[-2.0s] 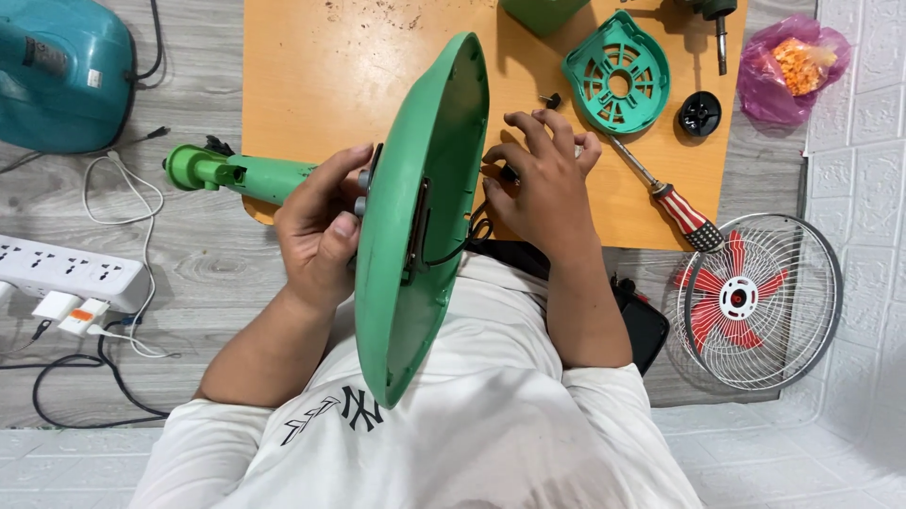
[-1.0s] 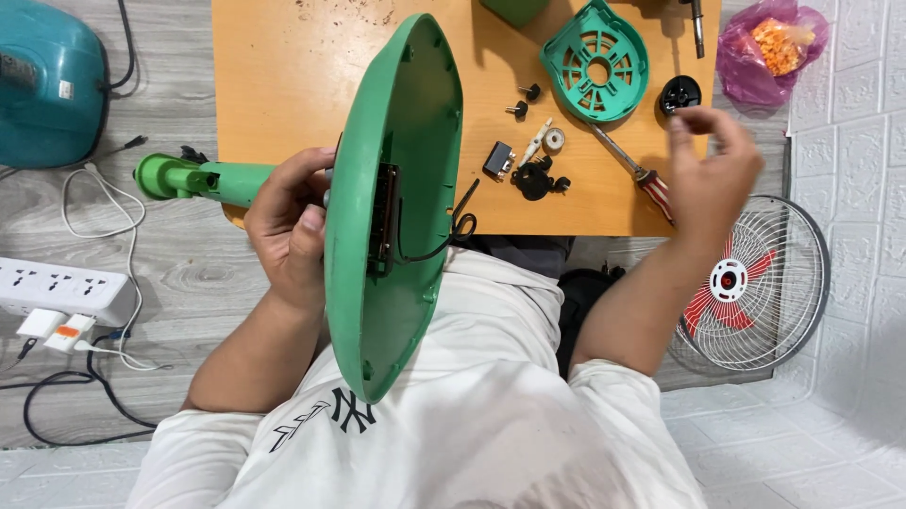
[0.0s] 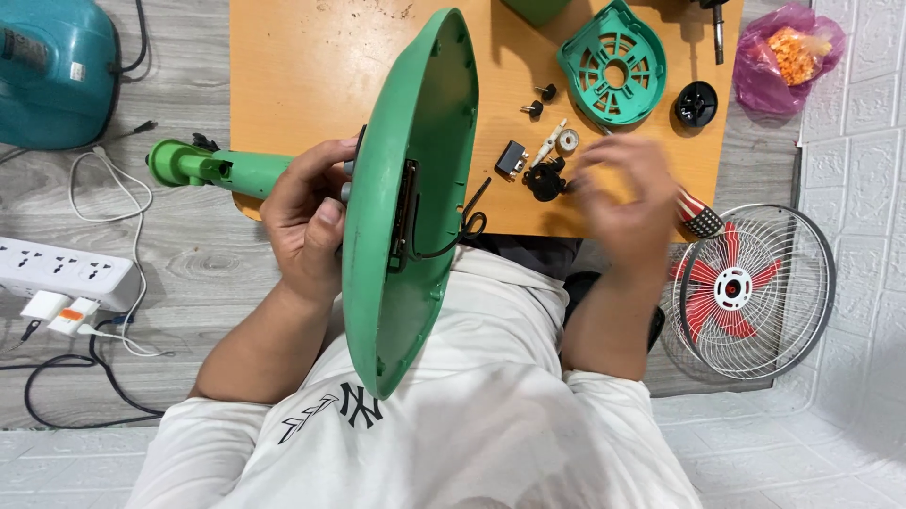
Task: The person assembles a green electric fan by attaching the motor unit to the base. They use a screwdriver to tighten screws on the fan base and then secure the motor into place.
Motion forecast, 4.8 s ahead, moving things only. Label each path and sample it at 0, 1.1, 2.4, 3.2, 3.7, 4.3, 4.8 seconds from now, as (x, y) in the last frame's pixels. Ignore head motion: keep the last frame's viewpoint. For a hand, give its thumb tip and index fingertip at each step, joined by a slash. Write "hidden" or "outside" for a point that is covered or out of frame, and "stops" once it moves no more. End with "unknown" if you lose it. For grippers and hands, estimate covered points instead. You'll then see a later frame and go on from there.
green fan base with column: (392, 205) (392, 204) (393, 194) (392, 190) (401, 210) (407, 225) (300, 247)
push-button switch unit with black wire: (402, 215) (402, 214) (562, 126) (677, 136) (589, 101) (467, 24) outside
left hand: (331, 204)/(353, 144) (330, 206)/(355, 152) (333, 229)/(363, 125) (340, 218)/(361, 121) (356, 240)/(370, 144) (376, 224)/(369, 181) (260, 220)/(274, 219)
right hand: (576, 166)/(579, 161) (476, 168)/(489, 154) (553, 156)/(585, 97) (722, 173)/(673, 118) (651, 109)/(605, 77) (524, 8)/(489, 3) outside

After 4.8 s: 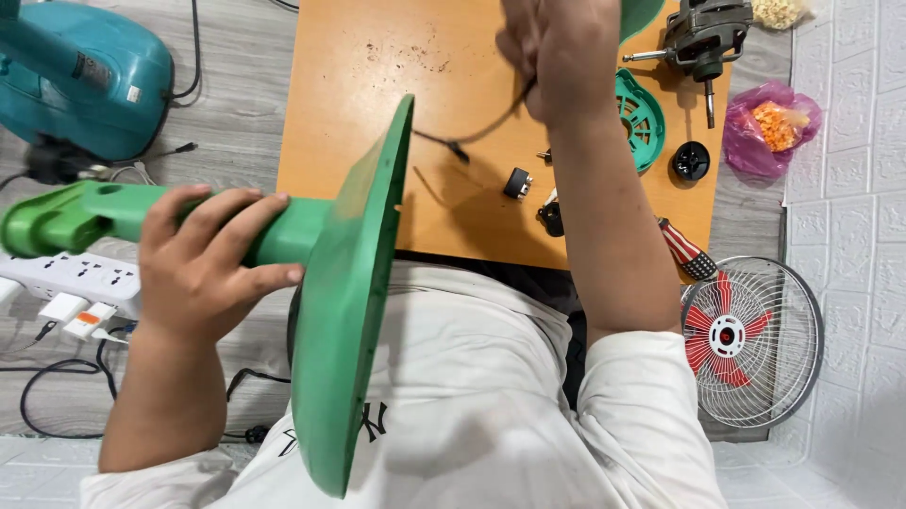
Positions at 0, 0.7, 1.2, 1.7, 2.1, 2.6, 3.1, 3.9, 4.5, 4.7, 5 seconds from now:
green fan base with column: (337, 269) (327, 270) (351, 280) (429, 224) (410, 234) (381, 238) (388, 219) (386, 230) (384, 233) (381, 236) (362, 272)
push-button switch unit with black wire: (397, 63) (298, 39) (332, 7) (278, 106) stops
left hand: (303, 242)/(319, 241) (292, 235)/(308, 226) (291, 226)/(325, 218) (304, 159)/(430, 154) (305, 188)/(407, 180) (308, 174)/(391, 192) (377, 170)/(443, 180) (398, 227)/(344, 84) (413, 244)/(355, 90) (432, 240)/(377, 90) (420, 233)/(361, 86)
right hand: outside/(534, 15) (291, 84)/(288, 18) (323, 32)/outside (572, 127)/(549, 114) (562, 216)/(550, 185) (439, 281)/(451, 226) (445, 258)/(457, 210) (447, 261)/(457, 215) (447, 263)/(460, 215) (447, 263)/(459, 214) (514, 238)/(536, 196)

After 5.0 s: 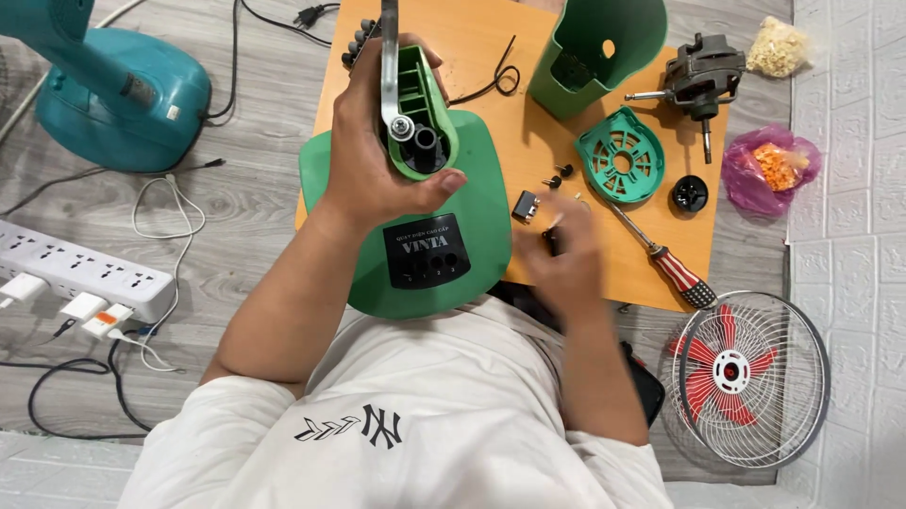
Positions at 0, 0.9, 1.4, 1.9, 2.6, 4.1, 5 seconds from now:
gray metal fan motor: (704, 75) (732, 92) (861, 63) (554, 9) (499, 11) (431, 83) (501, 92)
left hand: (463, 175)/(428, 54) (469, 181)/(439, 49) (463, 170)/(421, 51) (477, 176)/(417, 57) (492, 163)/(408, 47) (491, 192)/(434, 57) (470, 179)/(418, 46)
right hand: (525, 233)/(547, 193) (740, 65)/(771, 63) (819, 120)/outside (423, 66)/outside (410, 47)/outside (511, 184)/(411, 66) (538, 91)/outside

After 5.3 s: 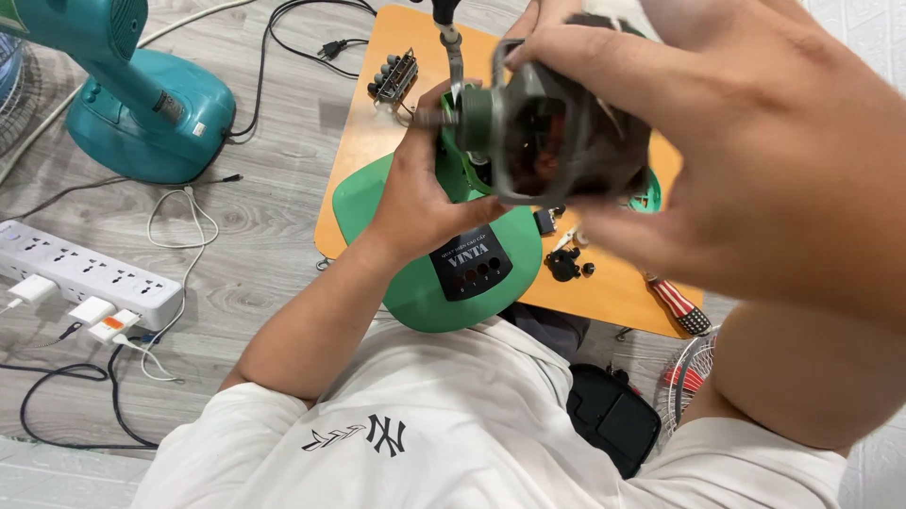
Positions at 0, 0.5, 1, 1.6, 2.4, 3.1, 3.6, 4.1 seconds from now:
green fan base with column: (446, 238) (443, 242) (443, 240) (453, 242) (439, 249) (429, 248) (427, 244) (442, 226)
gray metal fan motor: (566, 113) (499, 100) (511, 85) (493, 100) (443, 104) (367, 91) (373, 88) (340, 75)
screwdriver with American flag handle: (658, 286) (658, 286) (658, 286) (658, 286) (659, 287) (732, 310) (698, 319) (616, 418)
left hand: (516, 202)/(471, 87) (514, 207)/(472, 92) (509, 212)/(468, 101) (505, 219)/(469, 140) (494, 192)/(464, 116) (423, 181)/(393, 107) (430, 208)/(407, 159) (432, 189)/(395, 154)
right hand: (583, 147)/(646, 37) (530, 189)/(546, 46) (468, 147)/outside (712, 262)/(764, 206) (654, 325)/(688, 298) (741, 357)/(777, 337) (744, 381)/(802, 371) outside

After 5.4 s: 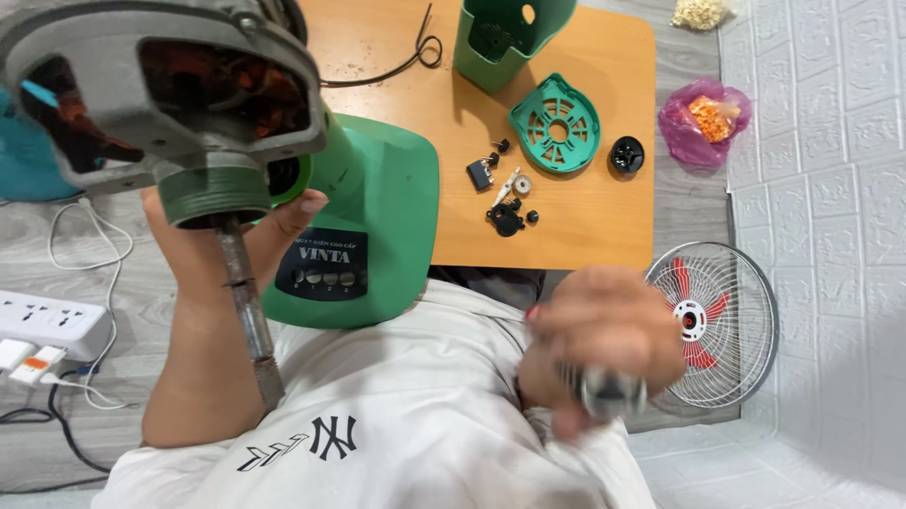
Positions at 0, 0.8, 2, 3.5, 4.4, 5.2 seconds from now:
gray metal fan motor: (167, 88) (162, 96) (173, 101) (217, 115) (229, 111) (259, 85)
screwdriver with American flag handle: (602, 382) (541, 215) (518, 190) (531, 186) (534, 185) (541, 221)
left hand: (321, 186)/(268, 155) (310, 170)/(287, 134) (300, 201)/(273, 164) (310, 208)/(290, 190) (316, 206)/(291, 190) (307, 205)/(255, 164)
right hand: (556, 421)/(562, 354) (669, 242)/(686, 232) (641, 212)/(640, 201) (618, 244)/(634, 213) (570, 191)/(586, 179) (551, 219)/(565, 211)

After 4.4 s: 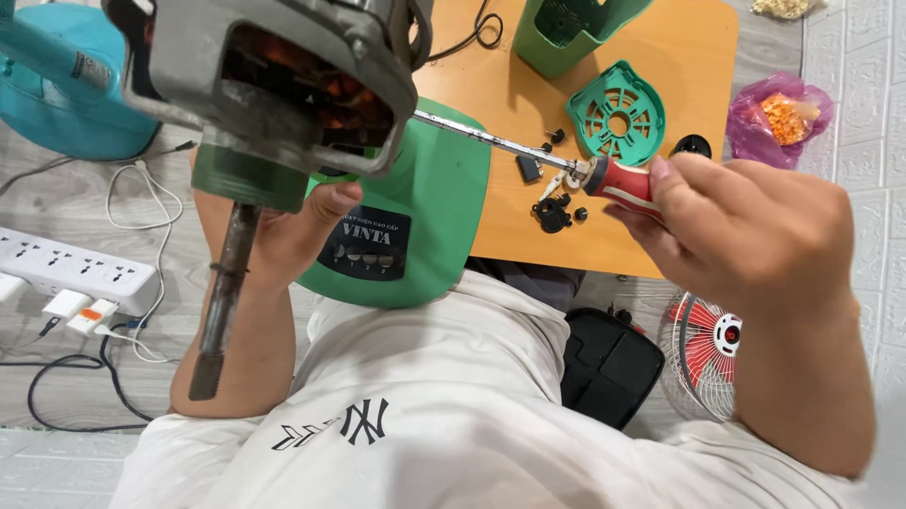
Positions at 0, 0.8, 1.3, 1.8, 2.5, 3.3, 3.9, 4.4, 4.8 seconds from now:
green fan base with column: (394, 201) (389, 211) (376, 208) (362, 208) (362, 208) (381, 221) (381, 210) (386, 211) (377, 213)
gray metal fan motor: (276, 73) (306, 47) (275, 37) (290, 43) stops
screwdriver with American flag handle: (595, 175) (598, 217) (582, 213) (582, 210) (594, 199) (590, 195) (588, 199) (596, 184) (595, 193)
left hand: (359, 182)/(334, 163) (350, 181)/(299, 133) (353, 149)/(302, 82) (431, 410)/(399, 456) outside (346, 193)/(288, 107) (374, 130)/(363, 77) (372, 134)/(363, 102) (371, 149)/(335, 143)
right hand: (635, 186)/(658, 175) (611, 216)/(631, 209) (640, 273)/(672, 225) (638, 259)/(665, 215) (649, 247)/(679, 201) (695, 259)/(715, 183) (642, 259)/(701, 229) (712, 245)/(756, 177) (676, 263)/(773, 215)

